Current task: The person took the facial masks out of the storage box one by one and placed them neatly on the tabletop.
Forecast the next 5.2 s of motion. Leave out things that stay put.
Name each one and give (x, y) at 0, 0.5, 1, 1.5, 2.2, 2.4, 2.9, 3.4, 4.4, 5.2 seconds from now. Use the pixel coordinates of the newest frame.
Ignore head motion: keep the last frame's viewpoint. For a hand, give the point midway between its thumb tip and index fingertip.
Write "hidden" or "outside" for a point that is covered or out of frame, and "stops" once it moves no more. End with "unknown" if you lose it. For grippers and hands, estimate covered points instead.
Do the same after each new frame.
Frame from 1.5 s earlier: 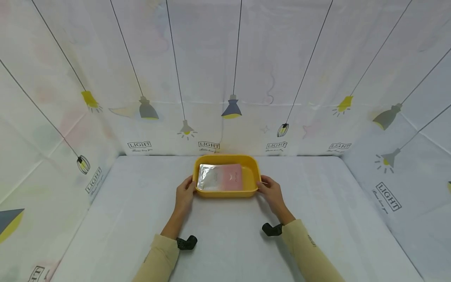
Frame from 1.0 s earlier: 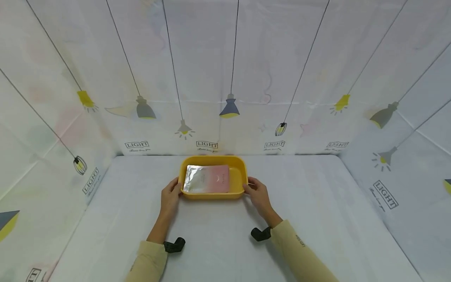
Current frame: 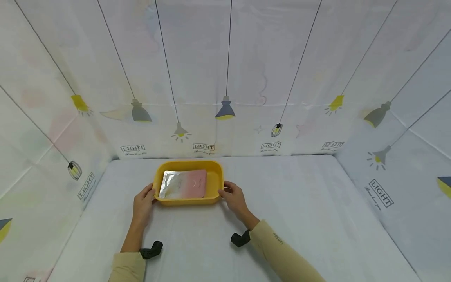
pink and silver facial mask packet: (183, 184) (183, 184) (183, 184) (183, 184) (183, 184) (183, 184) (183, 184) (182, 183) (191, 176) (203, 169)
right hand: (226, 184) (226, 184) (227, 182) (230, 175) (212, 175) (208, 179) (207, 180) (204, 182) (212, 170) (225, 163)

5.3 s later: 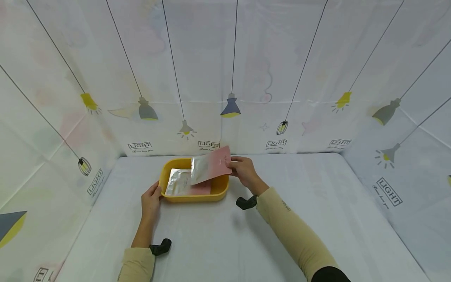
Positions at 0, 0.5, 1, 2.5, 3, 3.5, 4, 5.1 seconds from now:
pink and silver facial mask packet: (211, 165) (225, 162) (235, 160) (250, 162) (249, 169) (254, 171) stops
right hand: (232, 160) (245, 156) (255, 153) (267, 153) (270, 164) (277, 170) (278, 174) (257, 162)

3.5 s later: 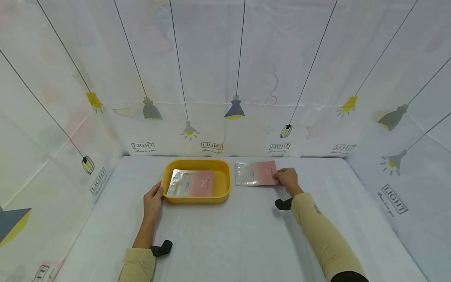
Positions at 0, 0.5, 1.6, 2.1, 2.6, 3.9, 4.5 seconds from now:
right hand: (280, 174) (281, 177) (260, 165) (241, 161) (224, 167) (216, 179) (214, 178)

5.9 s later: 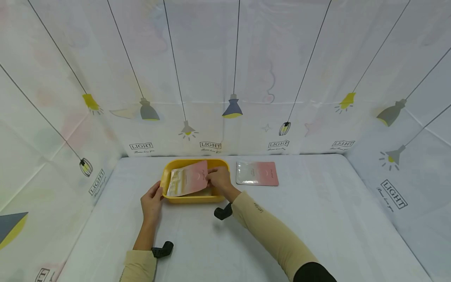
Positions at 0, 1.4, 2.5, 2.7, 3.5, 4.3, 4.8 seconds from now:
pink and silver facial mask packet: (188, 179) (207, 173) (245, 167) (256, 166) (288, 164) (301, 168) (300, 171)
right hand: (212, 174) (230, 167) (270, 162) (281, 161) (313, 161) (324, 165) (323, 168)

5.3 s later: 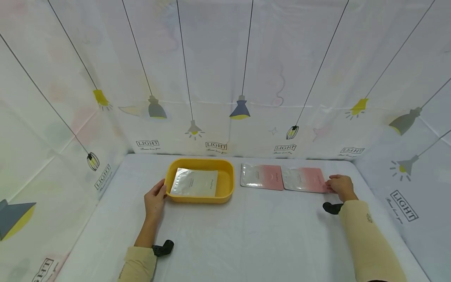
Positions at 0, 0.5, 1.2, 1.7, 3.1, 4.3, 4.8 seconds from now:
right hand: (331, 180) (334, 177) (316, 164) (293, 158) (231, 164) (218, 182) (216, 178)

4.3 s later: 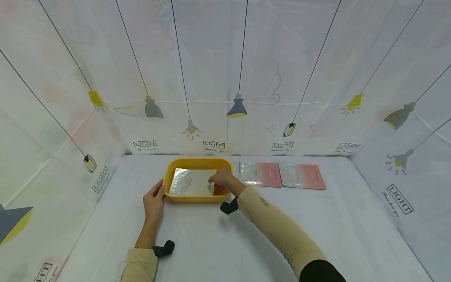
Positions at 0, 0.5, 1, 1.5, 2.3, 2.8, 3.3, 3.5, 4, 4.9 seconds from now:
cream facial mask packet: (193, 183) (191, 181) (192, 180) (196, 177) (202, 175) (206, 172) (211, 171) (216, 171) (230, 171) (257, 181)
right hand: (217, 181) (215, 177) (215, 175) (219, 171) (225, 170) (231, 168) (238, 168) (242, 168) (257, 167) (283, 181)

